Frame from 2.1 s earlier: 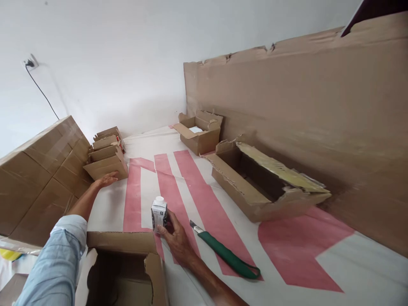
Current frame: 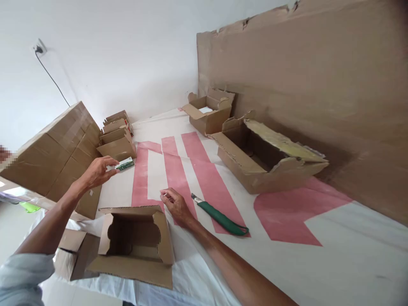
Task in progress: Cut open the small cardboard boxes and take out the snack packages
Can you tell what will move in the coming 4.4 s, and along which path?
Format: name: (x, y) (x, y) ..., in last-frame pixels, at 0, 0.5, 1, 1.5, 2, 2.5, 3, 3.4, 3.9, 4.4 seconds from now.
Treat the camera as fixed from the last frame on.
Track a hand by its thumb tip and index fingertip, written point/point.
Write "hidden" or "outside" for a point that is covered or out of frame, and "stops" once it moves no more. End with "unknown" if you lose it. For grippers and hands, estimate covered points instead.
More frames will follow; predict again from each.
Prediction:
small empty cardboard box: (134, 241) (135, 228) (116, 173) (114, 162) (114, 166) (114, 171) stops
green utility knife: (220, 218) (220, 218) (220, 218) (220, 218) (220, 218) (220, 218) (220, 218) (209, 212) (210, 211) (181, 233)
small taped cardboard box: (75, 253) (75, 253) (75, 253) (75, 253) (75, 253) (75, 253) (75, 253) (47, 278) (106, 269) (116, 267)
left hand: (119, 170)/(120, 167) (122, 257)/(127, 258) (109, 182)/(112, 183) (107, 169)/(109, 168) (107, 179)/(110, 164) (155, 284)/(158, 256) (48, 253)/(42, 247) (44, 247)/(49, 245) (93, 258)/(92, 241) (94, 263)/(102, 248)
right hand: (161, 196)/(159, 196) (160, 197)/(158, 196) (160, 196)/(158, 196) (161, 196)/(158, 196) (160, 198)/(158, 198) (160, 204)/(160, 205) (160, 211)/(160, 212) (202, 216)/(201, 209) (209, 216)/(209, 215) (176, 234)/(175, 234)

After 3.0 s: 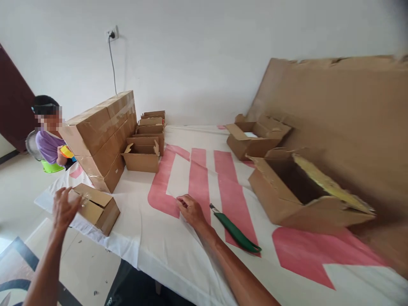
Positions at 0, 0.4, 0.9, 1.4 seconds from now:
green utility knife: (235, 230) (224, 219) (225, 219) (195, 223)
small taped cardboard box: (94, 208) (95, 205) (143, 219) (152, 220)
left hand: (81, 194)/(75, 189) (76, 190)/(77, 191) (117, 210)/(115, 201) (120, 213)/(124, 208)
right hand: (178, 200)/(176, 202) (217, 219)/(217, 213) (225, 220)/(224, 220) (195, 218)/(189, 221)

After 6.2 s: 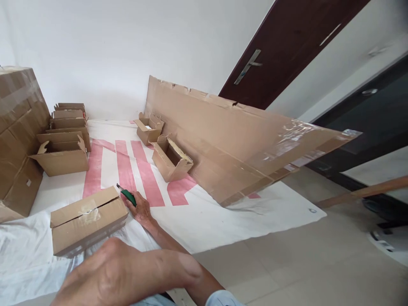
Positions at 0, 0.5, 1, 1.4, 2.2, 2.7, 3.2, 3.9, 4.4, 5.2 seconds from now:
green utility knife: (128, 196) (129, 195) (129, 199) (129, 200) (129, 198) (121, 200) (109, 211) (100, 214) (95, 214) (143, 189)
small taped cardboard box: (89, 219) (89, 219) (89, 219) (89, 219) (84, 233) (84, 233) (88, 233) (83, 236) (83, 236) (88, 233)
right hand: (128, 200)/(126, 194) (129, 200)/(128, 195) (128, 203)/(128, 198) (127, 203)/(126, 198) (131, 201)/(128, 202) (122, 204)/(119, 201) (114, 212)/(108, 212) (105, 212)/(102, 218) (101, 209)/(107, 213) (146, 192)/(142, 190)

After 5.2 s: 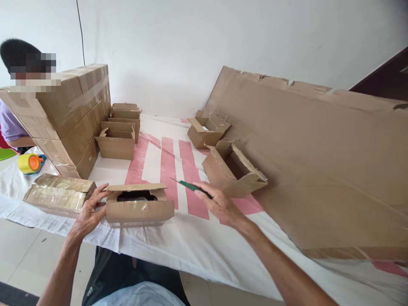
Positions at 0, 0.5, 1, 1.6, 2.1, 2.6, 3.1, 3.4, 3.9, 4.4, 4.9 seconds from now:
green utility knife: (192, 187) (190, 205) (204, 214) stops
small taped cardboard box: (139, 206) (140, 203) (141, 207) (142, 209) (141, 207) (141, 208) (146, 209) (147, 208) (144, 209) (143, 209) (148, 207)
green and yellow snack bag: (137, 198) (137, 198) (137, 198) (137, 198) (137, 198) (137, 198) (137, 198) (137, 198) (137, 198) (136, 209) (147, 209)
left hand: (112, 204)/(114, 193) (114, 213)/(113, 183) (116, 226)/(113, 180) (120, 229)/(115, 179) (120, 228)/(113, 178) (119, 228)/(113, 180) (127, 220)/(119, 183) (125, 212)/(120, 186) (118, 211)/(123, 197) (119, 213)/(121, 206) (119, 213)/(121, 189)
right hand: (195, 190)/(188, 187) (191, 209)/(189, 205) (160, 209)/(164, 176) (164, 180)/(161, 187) (157, 170)/(164, 183) (155, 188)/(162, 171) (174, 197)/(170, 178) (187, 194)/(170, 189) (160, 206)/(163, 209) (157, 203)/(160, 212) (157, 187)/(162, 198)

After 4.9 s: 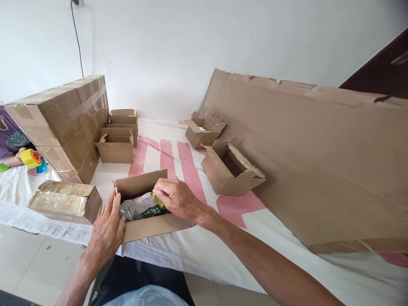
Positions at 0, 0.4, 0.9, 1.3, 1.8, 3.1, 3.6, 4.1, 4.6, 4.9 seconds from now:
green and yellow snack bag: (143, 207) (166, 184) (178, 165) (157, 166) (133, 142) (131, 143) (135, 139) (145, 131) (154, 132) (156, 137)
left hand: (121, 215)/(121, 192) (124, 213)/(129, 190) (123, 184)/(116, 164) (140, 183)/(135, 175) (135, 169)/(133, 155) (133, 167)/(126, 152) (134, 157)/(128, 147) (142, 153)/(136, 142) (148, 150)/(142, 143) (151, 151)/(144, 144)
right hand: (156, 188)/(160, 198) (160, 152)/(169, 162) (157, 130)/(166, 140) (141, 120)/(145, 112) (135, 154)/(127, 147) (135, 164)/(133, 151) (137, 158)/(136, 150) (146, 155)/(140, 145) (157, 151)/(149, 147) (157, 157)/(150, 152)

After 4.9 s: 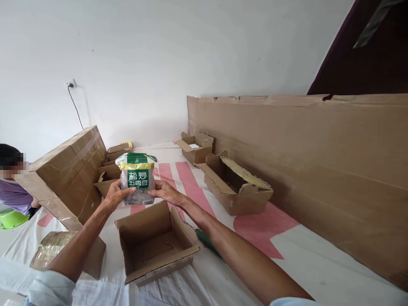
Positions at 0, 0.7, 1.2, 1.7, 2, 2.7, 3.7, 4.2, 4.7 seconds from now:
green and yellow snack bag: (137, 178) (123, 195) (123, 193) (123, 191) (123, 192) (119, 191) (121, 180) (121, 178) (125, 178)
left hand: (138, 189)/(134, 182) (116, 201)/(114, 197) unknown
right hand: (147, 193)/(143, 188) (180, 211)/(184, 217) (181, 211)/(183, 218) (181, 210)/(182, 216) (180, 210)/(180, 216) (180, 209)/(180, 215) (180, 210)/(180, 215) (180, 210)/(182, 216) (180, 213)/(181, 219)

